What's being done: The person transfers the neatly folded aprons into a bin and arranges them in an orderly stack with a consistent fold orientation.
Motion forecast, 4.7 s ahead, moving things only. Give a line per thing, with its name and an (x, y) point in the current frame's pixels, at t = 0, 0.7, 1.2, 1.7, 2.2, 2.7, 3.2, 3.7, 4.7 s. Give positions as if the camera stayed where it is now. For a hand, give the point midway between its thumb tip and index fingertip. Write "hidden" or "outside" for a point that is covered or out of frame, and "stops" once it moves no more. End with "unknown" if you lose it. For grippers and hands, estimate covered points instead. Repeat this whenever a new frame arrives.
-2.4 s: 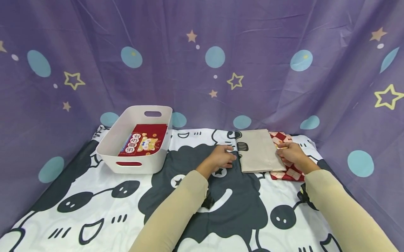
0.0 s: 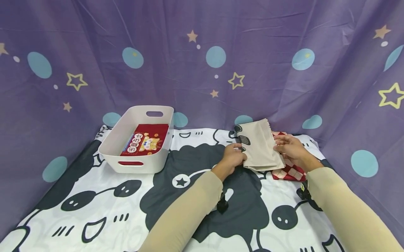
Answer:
folded beige apron with utensil print: (259, 145) (254, 141) (249, 140) (246, 140) (242, 139) (239, 137) (234, 135) (228, 130) (212, 125)
left hand: (240, 152) (234, 148) (230, 147) (225, 148) (220, 147) (217, 144) (212, 142) (205, 137) (188, 131)
right hand: (268, 144) (263, 139) (260, 138) (257, 138) (253, 137) (251, 135) (248, 133) (242, 129) (226, 124)

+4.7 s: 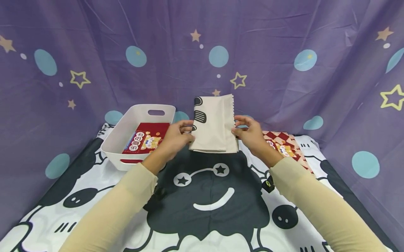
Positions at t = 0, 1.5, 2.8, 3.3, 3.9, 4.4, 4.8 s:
folded beige apron with utensil print: (214, 124) (186, 122) (164, 121) (155, 121) (149, 121) (145, 122) (148, 136)
left hand: (190, 130) (161, 127) (139, 125) (131, 124) (123, 123) (121, 124) (119, 125)
right hand: (228, 123) (202, 121) (179, 118) (170, 118) (163, 123) (159, 126) (159, 126)

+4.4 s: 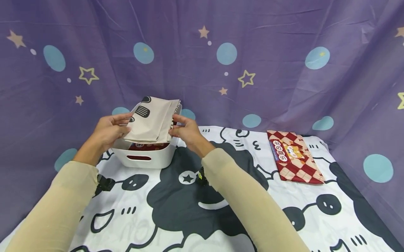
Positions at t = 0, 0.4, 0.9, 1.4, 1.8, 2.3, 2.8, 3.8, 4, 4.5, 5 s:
folded beige apron with utensil print: (153, 120) (156, 134) stops
left hand: (127, 121) (126, 122) (131, 122) (137, 123) (143, 123) (157, 126) (171, 126) (198, 130) (204, 132) (225, 137) (236, 140)
right hand: (165, 124) (166, 123) (168, 123) (174, 121) (181, 121) (197, 123) (218, 122) (263, 123) (272, 125) (290, 132) (304, 138)

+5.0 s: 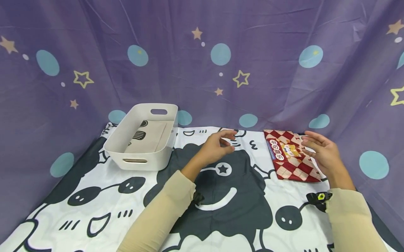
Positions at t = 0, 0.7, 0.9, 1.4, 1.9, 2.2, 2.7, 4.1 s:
left hand: (231, 141) (238, 151) (245, 154) (255, 156) (262, 157) (267, 158) (271, 157) (271, 163)
right hand: (300, 136) (303, 144) (305, 147) (310, 154) (307, 159) (306, 158) (306, 158) (300, 160)

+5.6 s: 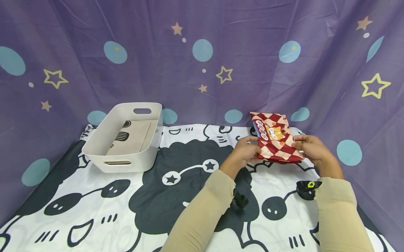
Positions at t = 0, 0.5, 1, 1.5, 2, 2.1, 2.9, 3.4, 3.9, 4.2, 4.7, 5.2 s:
folded red checkered apron: (275, 138) (272, 134) (266, 131) (255, 127) (244, 128) (242, 128) (227, 128) (219, 126) (210, 122) (203, 119) (191, 114) (174, 114)
left hand: (257, 146) (252, 142) (245, 139) (233, 135) (223, 137) (221, 137) (206, 139) (197, 138) (188, 135) (181, 133) (166, 128) (150, 128)
right hand: (285, 143) (283, 138) (277, 135) (266, 131) (255, 132) (253, 132) (239, 133) (231, 131) (222, 127) (217, 123) (204, 119) (188, 118)

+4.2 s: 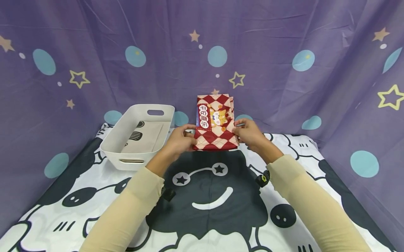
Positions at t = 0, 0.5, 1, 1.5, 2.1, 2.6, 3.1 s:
folded red checkered apron: (215, 122) (203, 117) (188, 116) (172, 118) (157, 119) (149, 120) hidden
left hand: (193, 134) (179, 129) (164, 128) (148, 130) (131, 130) (123, 129) unknown
right hand: (228, 127) (216, 122) (200, 121) (185, 121) (169, 122) (160, 123) unknown

